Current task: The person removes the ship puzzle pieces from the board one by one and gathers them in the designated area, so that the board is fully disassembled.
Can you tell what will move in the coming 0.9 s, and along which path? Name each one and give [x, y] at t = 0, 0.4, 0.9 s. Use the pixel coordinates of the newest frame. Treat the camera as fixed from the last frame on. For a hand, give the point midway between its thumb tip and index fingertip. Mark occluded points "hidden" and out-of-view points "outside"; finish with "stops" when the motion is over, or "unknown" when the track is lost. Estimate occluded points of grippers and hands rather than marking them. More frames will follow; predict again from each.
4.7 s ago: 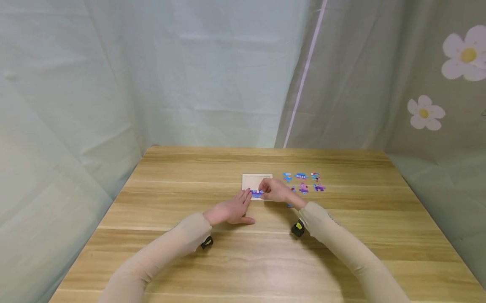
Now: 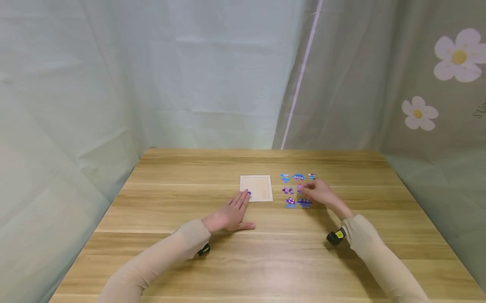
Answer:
right hand: [293, 192] [279, 189] [264, 190]

